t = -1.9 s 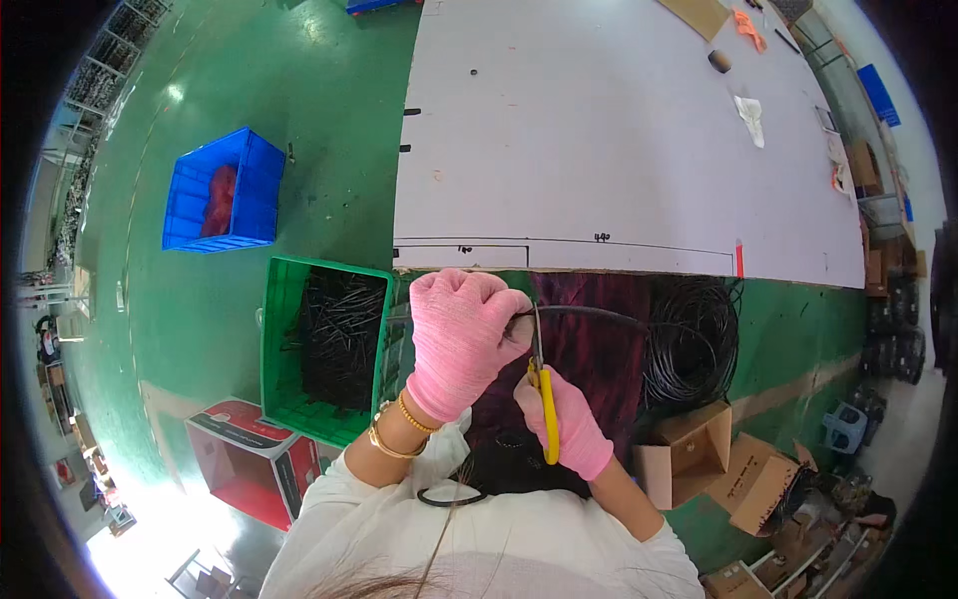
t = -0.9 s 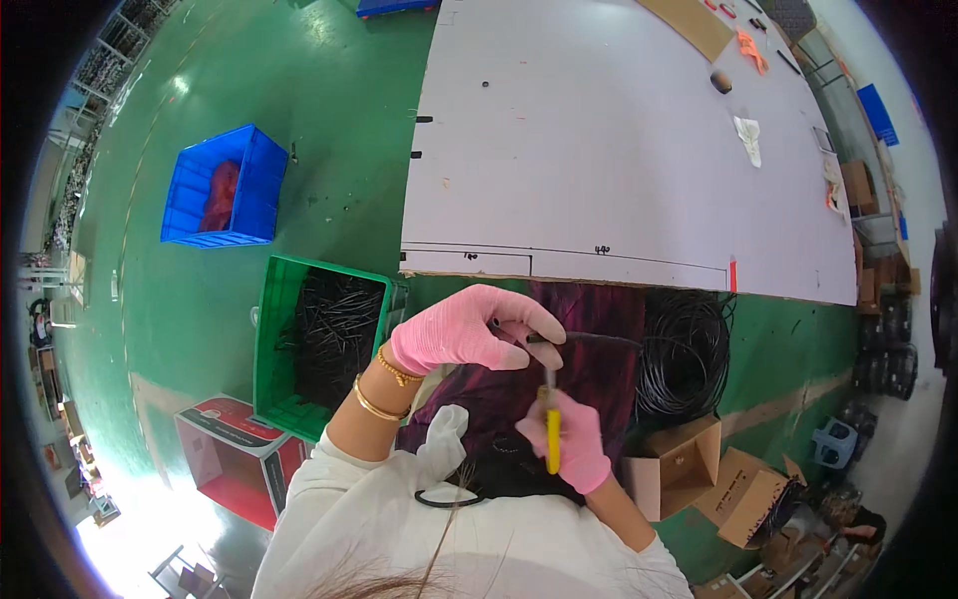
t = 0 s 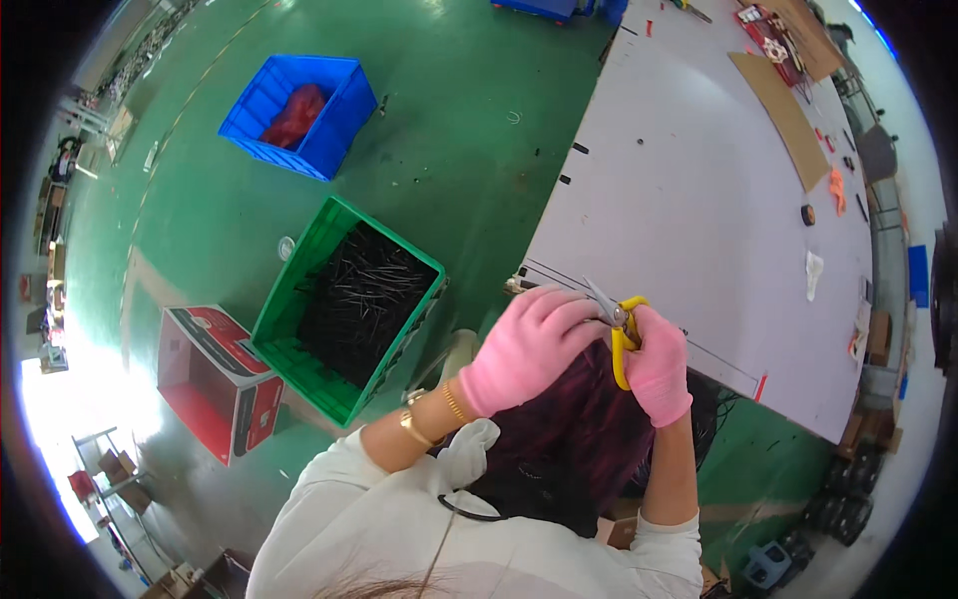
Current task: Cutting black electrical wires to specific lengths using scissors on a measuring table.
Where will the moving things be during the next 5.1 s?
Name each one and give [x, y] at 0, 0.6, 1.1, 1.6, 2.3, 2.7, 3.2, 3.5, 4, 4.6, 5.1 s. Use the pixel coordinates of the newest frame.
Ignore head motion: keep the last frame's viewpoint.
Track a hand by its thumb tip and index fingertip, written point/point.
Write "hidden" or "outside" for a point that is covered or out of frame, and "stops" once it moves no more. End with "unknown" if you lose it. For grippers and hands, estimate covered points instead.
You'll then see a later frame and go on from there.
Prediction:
yellow-handled scissors: [623, 320] [627, 326] [621, 324] [623, 331] [638, 319] [628, 317] [624, 315] [629, 328] [583, 427] [581, 419] [580, 436]
long black cable: [599, 316] [534, 282] [533, 282] [522, 279] [610, 330] [612, 334] [608, 331] [608, 332] [653, 365] [656, 372] [668, 388]
left hand: [576, 338]/[598, 326] [590, 336]/[598, 319] [589, 341]/[596, 324] [576, 334]/[593, 321] [572, 328]/[593, 320] [597, 336]/[610, 323] [598, 333]/[608, 321] [595, 333]/[603, 320] [593, 342]/[604, 335] [595, 353]/[607, 350] [602, 398]/[635, 391]
right hand: [610, 333]/[634, 332] [611, 342]/[630, 330] [610, 340]/[627, 328] [607, 342]/[636, 332] [632, 333]/[655, 326] [629, 332]/[644, 324] [633, 333]/[646, 326] [630, 346]/[643, 335] [554, 430]/[561, 432] [555, 416]/[558, 426] [552, 437]/[555, 447]

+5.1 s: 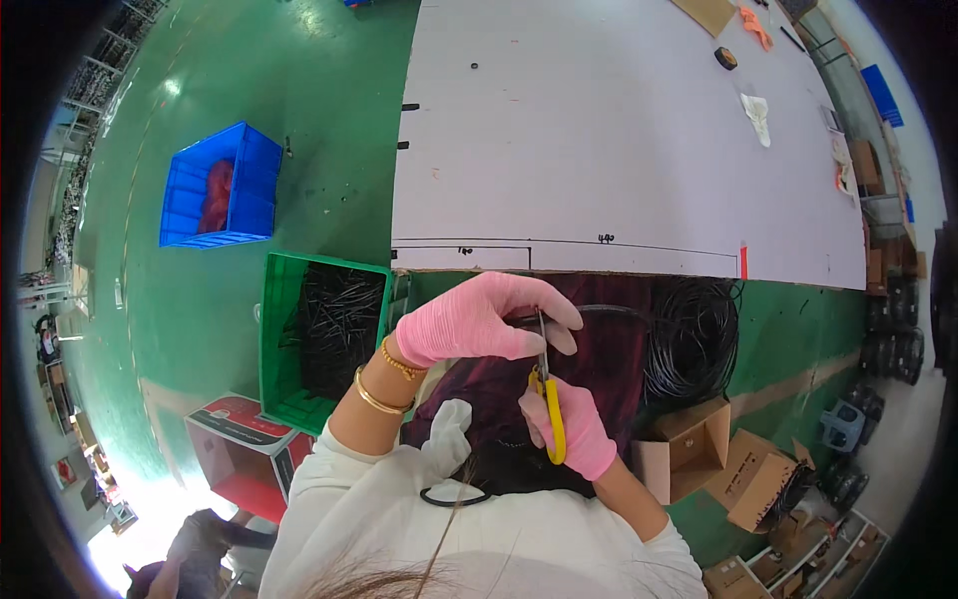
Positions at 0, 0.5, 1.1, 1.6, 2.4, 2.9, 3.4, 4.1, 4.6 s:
yellow-handled scissors: [549, 388] [635, 360] [545, 262] [545, 260] [560, 260] [558, 248] [550, 244] [547, 246] [560, 381]
long black cable: [608, 308] [580, 327] [474, 257] [436, 255] [526, 273] [524, 271] [533, 270] [526, 269] [589, 287]
short black cable piece: [522, 317] [479, 324] hidden hidden hidden hidden hidden hidden hidden
left hand: [533, 347]/[570, 326] [505, 371]/[543, 341] [417, 326]/[415, 311] [512, 287]/[506, 268] [496, 286]/[501, 274] [489, 284]/[492, 271] [512, 278]/[520, 260] [518, 276]/[519, 259] [522, 290]/[521, 281]
right hand: [517, 399]/[529, 407] [595, 347]/[617, 322] [529, 280]/[557, 263] [520, 277]/[564, 268] [545, 276]/[569, 262] [552, 267]/[586, 253] [556, 263]/[581, 250] [554, 263]/[574, 247] [552, 374]/[550, 376]

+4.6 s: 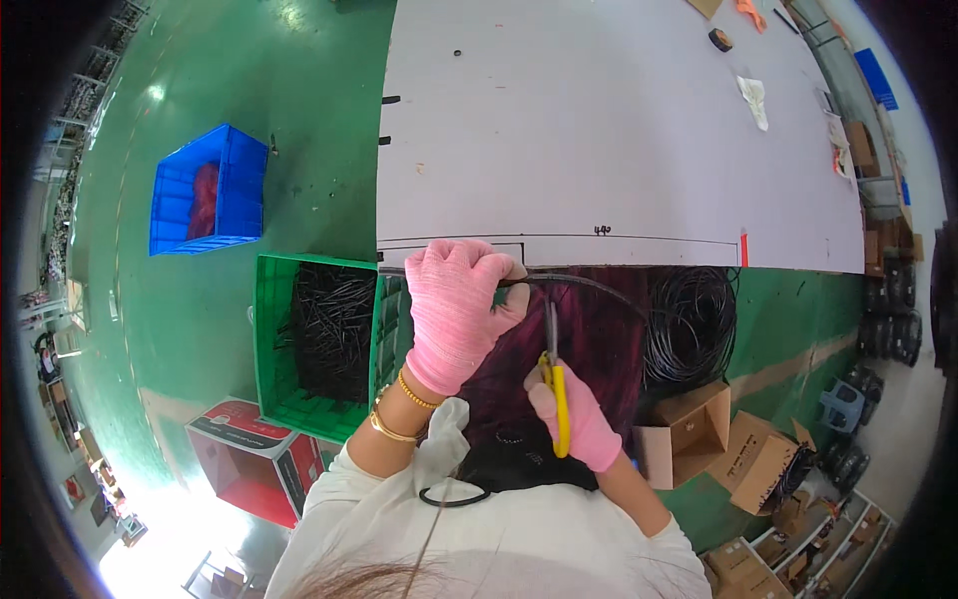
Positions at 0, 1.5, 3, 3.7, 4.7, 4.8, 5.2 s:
yellow-handled scissors: [557, 377] [539, 372] [614, 346] [535, 255] stops
long black cable: [584, 282] [584, 292] [569, 338] [423, 261] [430, 251] [430, 252] [414, 255]
left hand: [514, 287]/[513, 278] [508, 300]/[515, 292] [499, 378]/[527, 349] [497, 288]/[498, 269] [510, 284]/[504, 255] [510, 285]/[503, 256] [497, 285]/[496, 265]
right hand: [549, 371]/[547, 373] [516, 375]/[512, 377] [585, 342]/[589, 331] [526, 274]/[544, 257] [530, 274]/[542, 255] [528, 275]/[539, 255] [521, 274]/[541, 253]

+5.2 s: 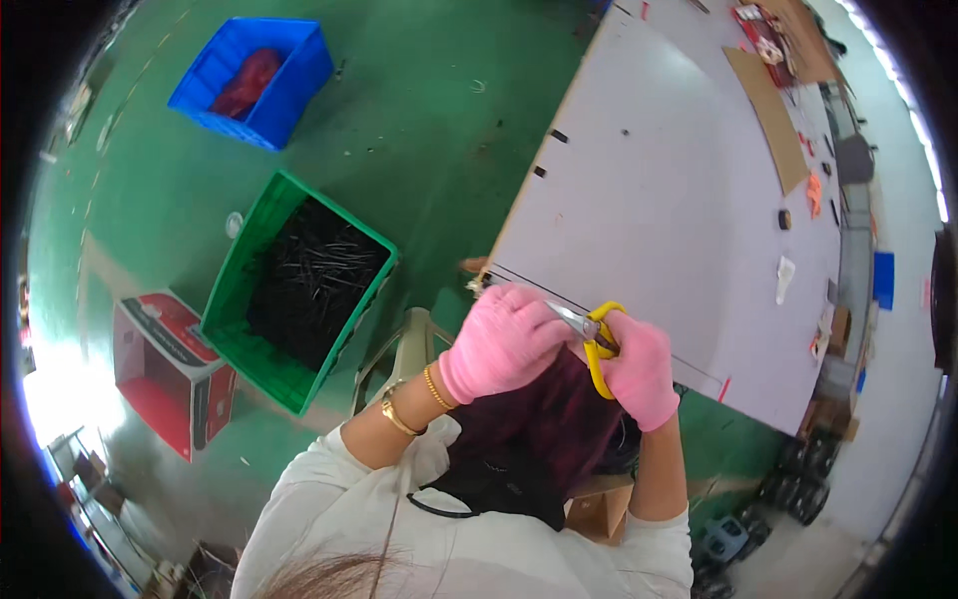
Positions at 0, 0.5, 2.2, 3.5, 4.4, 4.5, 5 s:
yellow-handled scissors: [593, 332] [616, 329] hidden [545, 455] [552, 461] [549, 460] [544, 468]
long black cable: [493, 280] [584, 337] hidden [643, 440] [641, 448] [638, 450] [638, 471]
left hand: [555, 344]/[573, 332] [542, 337]/[567, 331] [560, 314]/[560, 298] [586, 410]/[607, 415] [585, 421]/[609, 424] [578, 433]/[615, 421] [581, 469]/[616, 453]
right hand: [580, 345]/[603, 335] [605, 342]/[622, 334] [635, 362]/[647, 338] [555, 432]/[530, 451] [537, 457]/[523, 463] [534, 457]/[522, 465] [523, 470]/[519, 479]

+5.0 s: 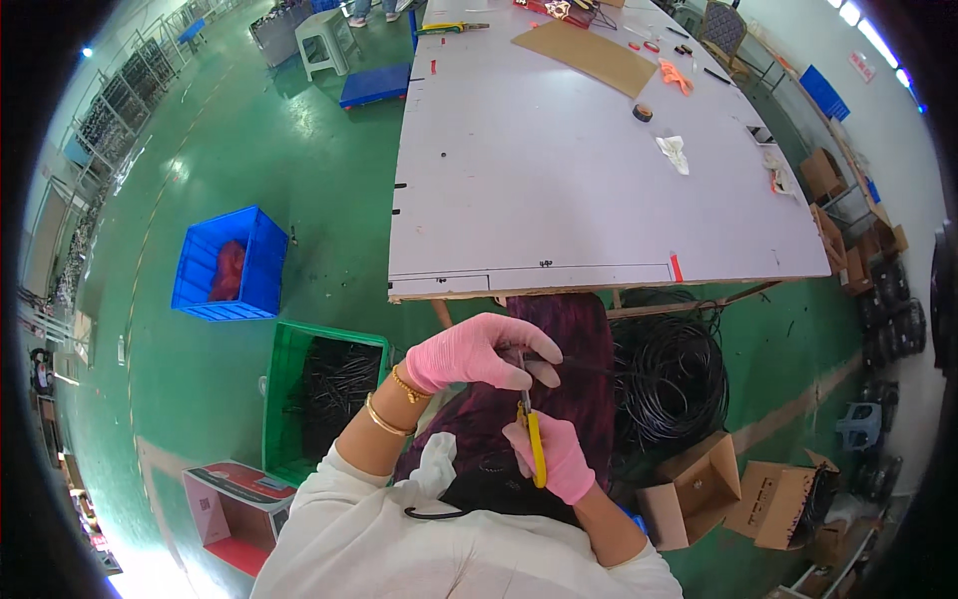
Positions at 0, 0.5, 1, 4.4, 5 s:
yellow-handled scissors: [531, 421] [582, 406] [589, 424] hidden [804, 470]
long black cable: [587, 365] [540, 389] [533, 386] [711, 519] [537, 348]
short black cable piece: [506, 353] [464, 374] hidden hidden hidden
left hand: [522, 384]/[554, 360] [480, 408]/[509, 378] [353, 389]/[333, 361] [195, 126]/[215, 104] [290, 235]/[287, 279]
right hand: [512, 429]/[514, 440] [557, 400]/[573, 387] [562, 419]/[584, 416] unknown

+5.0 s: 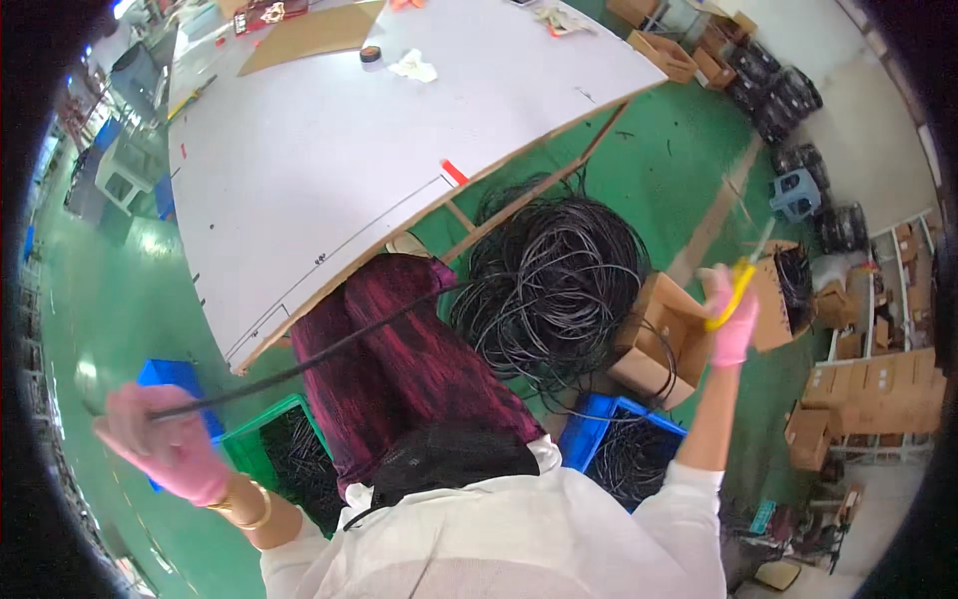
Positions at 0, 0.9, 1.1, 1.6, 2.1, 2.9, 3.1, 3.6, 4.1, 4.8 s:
yellow-handled scissors: [741, 280] [361, 282] [351, 282] [353, 277] [354, 272] [347, 278] [338, 281] [325, 283] [321, 290] [318, 293]
long black cable: [352, 338] [319, 318] [275, 339] [328, 302] [328, 299] [325, 300] [321, 304] [310, 311] stops
left hand: [132, 387]/[150, 416] [294, 361]/[304, 349] [313, 331]/[306, 312] [312, 336]/[303, 308] [312, 333]/[300, 308] [312, 329]/[305, 310] [310, 331]/[303, 314] [298, 337]/[291, 320] [305, 326]/[296, 310] [304, 324]/[296, 316]
right hand: [727, 282]/[722, 283] [360, 298]/[368, 279] [351, 299]/[355, 278] [351, 295]/[354, 276] [354, 286]/[355, 273] [345, 293]/[351, 271] [338, 298]/[343, 278] [322, 295]/[334, 276] [323, 298]/[334, 278] [321, 303]/[331, 282]

